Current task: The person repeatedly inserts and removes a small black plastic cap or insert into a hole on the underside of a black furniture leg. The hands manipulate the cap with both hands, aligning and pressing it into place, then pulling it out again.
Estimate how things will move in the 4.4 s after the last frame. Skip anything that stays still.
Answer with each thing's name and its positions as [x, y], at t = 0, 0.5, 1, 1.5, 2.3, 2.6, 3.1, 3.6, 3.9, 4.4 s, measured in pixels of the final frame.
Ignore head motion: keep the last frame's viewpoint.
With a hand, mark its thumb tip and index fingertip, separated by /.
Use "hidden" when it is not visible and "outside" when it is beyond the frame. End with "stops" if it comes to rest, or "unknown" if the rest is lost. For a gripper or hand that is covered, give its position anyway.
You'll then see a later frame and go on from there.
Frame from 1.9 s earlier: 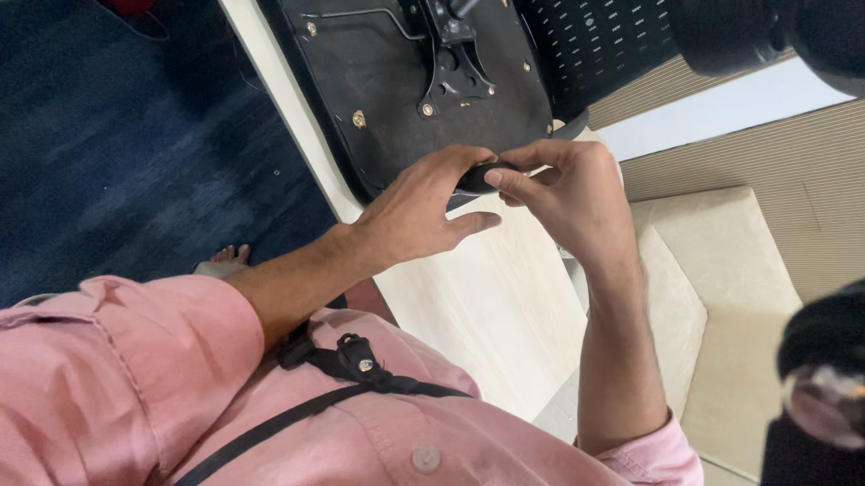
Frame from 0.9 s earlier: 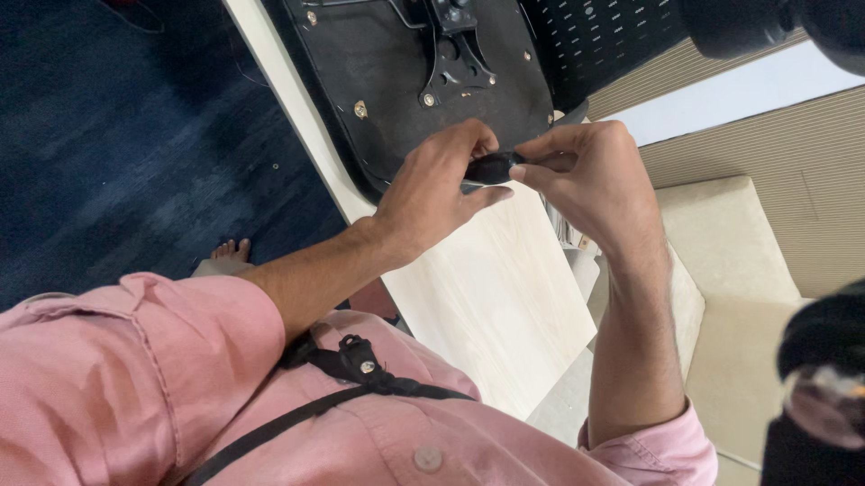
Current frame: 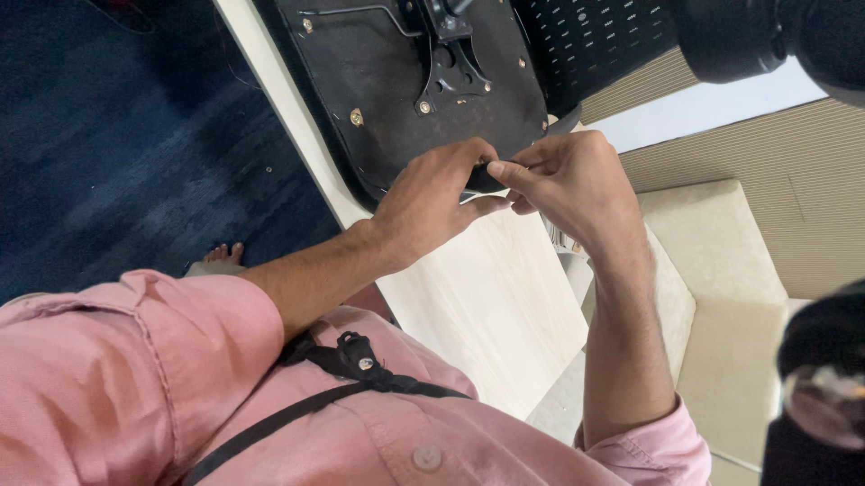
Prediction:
left hand: [501, 206]/[490, 169] [502, 209]/[494, 156] [511, 212]/[499, 151] [504, 211]/[492, 165] [494, 199]/[478, 174] [492, 196]/[489, 166] [495, 202]/[474, 162] [491, 205]/[471, 163] [494, 202]/[485, 166] [497, 208]/[476, 169]
right hand: [496, 167]/[513, 171] [502, 176]/[515, 173] [508, 183]/[522, 184] [499, 171]/[516, 171] [499, 153]/[514, 179] [518, 189]/[518, 157] [491, 168]/[498, 162] [500, 172]/[504, 156] [492, 163]/[493, 139] [502, 184]/[507, 167]

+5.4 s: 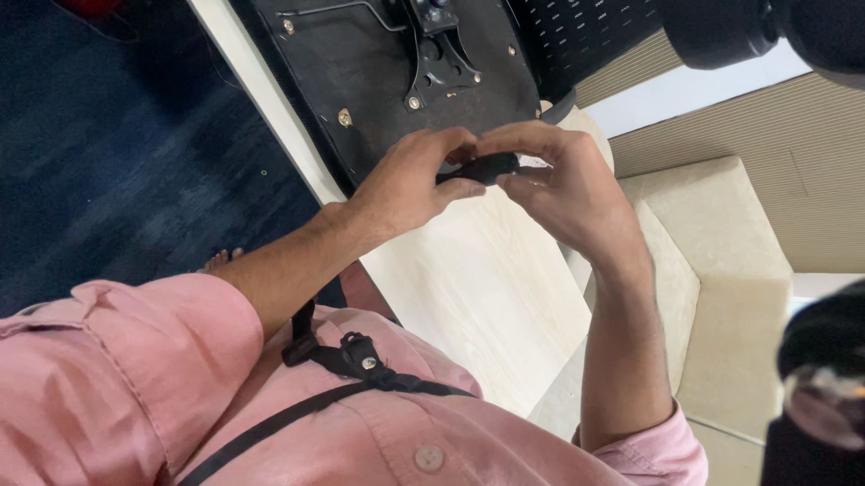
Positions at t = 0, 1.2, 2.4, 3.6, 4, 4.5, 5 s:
black-handled screwdriver: [477, 169] [470, 180] [472, 170] [476, 167] [470, 163] [462, 174] [455, 169]
left hand: [487, 190]/[479, 155] [488, 204]/[475, 166] [481, 192]/[475, 165] [486, 182]/[484, 159] [483, 188]/[473, 163] [405, 189]/[404, 188] [383, 186]/[385, 189]
right hand: [490, 177]/[471, 140] [491, 158]/[500, 155] [482, 183]/[483, 138] [483, 177]/[486, 145] [490, 169]/[502, 131] [502, 169]/[512, 162] [489, 136]/[504, 173]

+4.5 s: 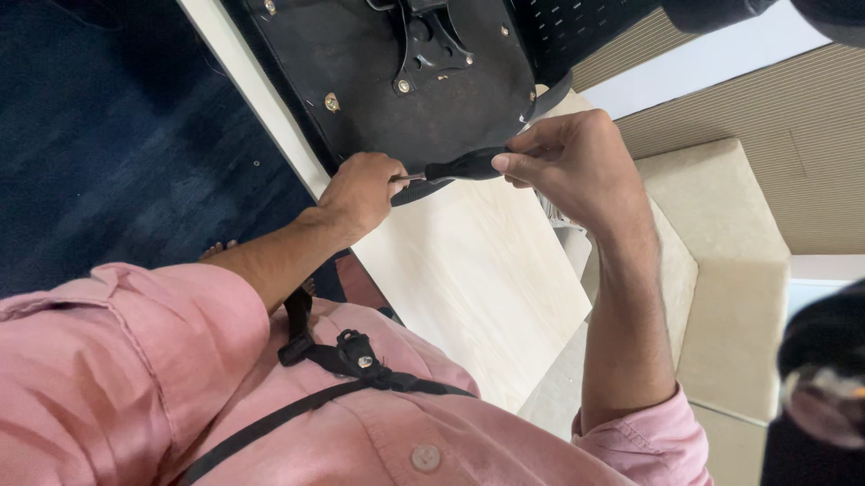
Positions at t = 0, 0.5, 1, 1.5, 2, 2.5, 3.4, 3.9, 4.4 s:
black-handled screwdriver: [459, 167] [453, 163] [454, 164] [452, 164] [454, 164] [440, 158] [443, 162] [436, 172] [433, 169]
left hand: [403, 184]/[402, 183] [381, 180]/[383, 184] [379, 183]/[384, 187] [379, 182]/[384, 184] [392, 183]/[386, 181] stops
right hand: [500, 162]/[509, 154] [486, 128]/[502, 166] [492, 172]/[489, 137] [487, 167]/[492, 140] [485, 146]/[503, 164] [453, 166]/[455, 131] [433, 161]/[457, 133] [434, 191]/[423, 161] [443, 148]/[458, 156]

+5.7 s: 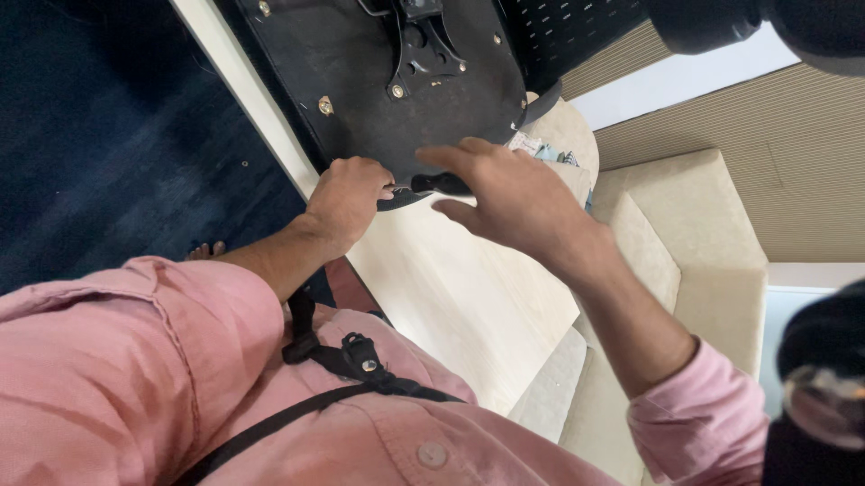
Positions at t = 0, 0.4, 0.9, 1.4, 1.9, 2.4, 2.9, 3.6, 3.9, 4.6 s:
black-handled screwdriver: [438, 184] [434, 186] [438, 180] [449, 174] [450, 149] [446, 154] [450, 172] [457, 163] [458, 151] [447, 150]
left hand: [391, 192]/[387, 193] [384, 193]/[388, 190] [454, 194]/[445, 170] [442, 186]/[439, 176] [442, 180]/[431, 157] [451, 184]/[439, 156] [457, 196]/[435, 168] [465, 183]/[464, 150] [465, 183]/[442, 155] [470, 176]/[438, 159]
right hand: [435, 206]/[421, 149] [433, 199]/[434, 185] [444, 153]/[453, 186] [458, 191]/[459, 161] [448, 143]/[456, 132] [448, 164]/[451, 140] [462, 148]/[477, 173] [462, 170]/[451, 151] [459, 148]/[480, 122] [460, 159]/[477, 160]

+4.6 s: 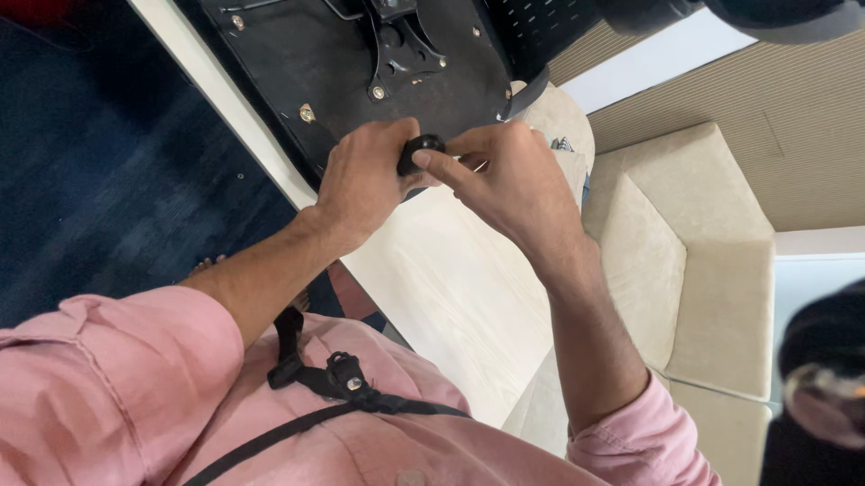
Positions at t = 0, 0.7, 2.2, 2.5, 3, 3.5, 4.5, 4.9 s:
black-handled screwdriver: [416, 153] [428, 169] [428, 166] [433, 168] [438, 183] [431, 168] [434, 163] [435, 170]
left hand: [444, 177]/[410, 162] [439, 194]/[416, 153] [445, 194]/[425, 151] [440, 187]/[428, 158] [446, 210]/[425, 182] [442, 190]/[428, 149] [454, 185]/[439, 144] [459, 197]/[441, 159]
right hand: [427, 161]/[449, 161] [459, 164]/[464, 158] [442, 168]/[428, 141] [441, 144]/[459, 128] [451, 146]/[464, 155] [440, 150]/[463, 164] [439, 159]/[441, 129] [456, 160]/[472, 157]

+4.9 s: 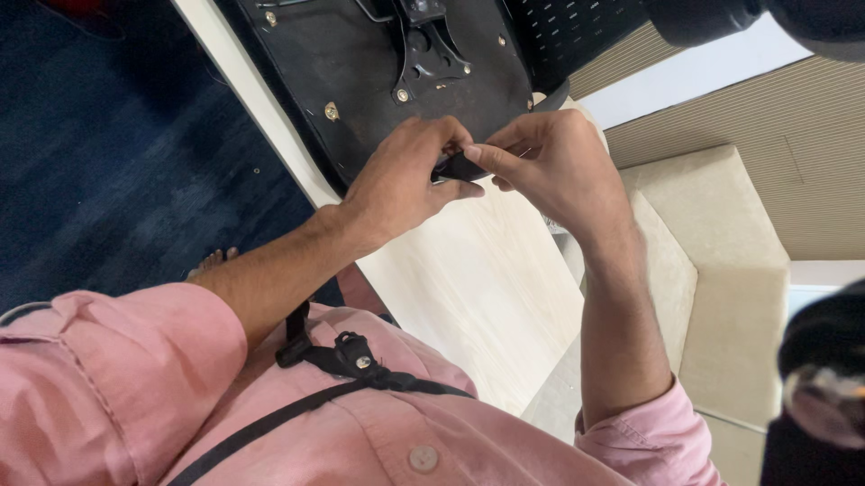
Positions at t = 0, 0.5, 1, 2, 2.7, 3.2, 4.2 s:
black-handled screwdriver: [458, 167] [458, 168] [459, 163] [444, 161] [435, 155] [435, 161] [432, 164]
left hand: [480, 195]/[463, 157] [479, 196]/[460, 144] [475, 186]/[462, 159] [382, 188]/[379, 197] [386, 186]/[380, 196] [383, 187]/[382, 194] [393, 188]/[379, 193]
right hand: [479, 158]/[495, 156] [483, 166]/[491, 149] [468, 172]/[475, 134] [466, 143]/[475, 131] [456, 159]/[462, 144] [458, 151]/[475, 154] [446, 176]/[438, 136]

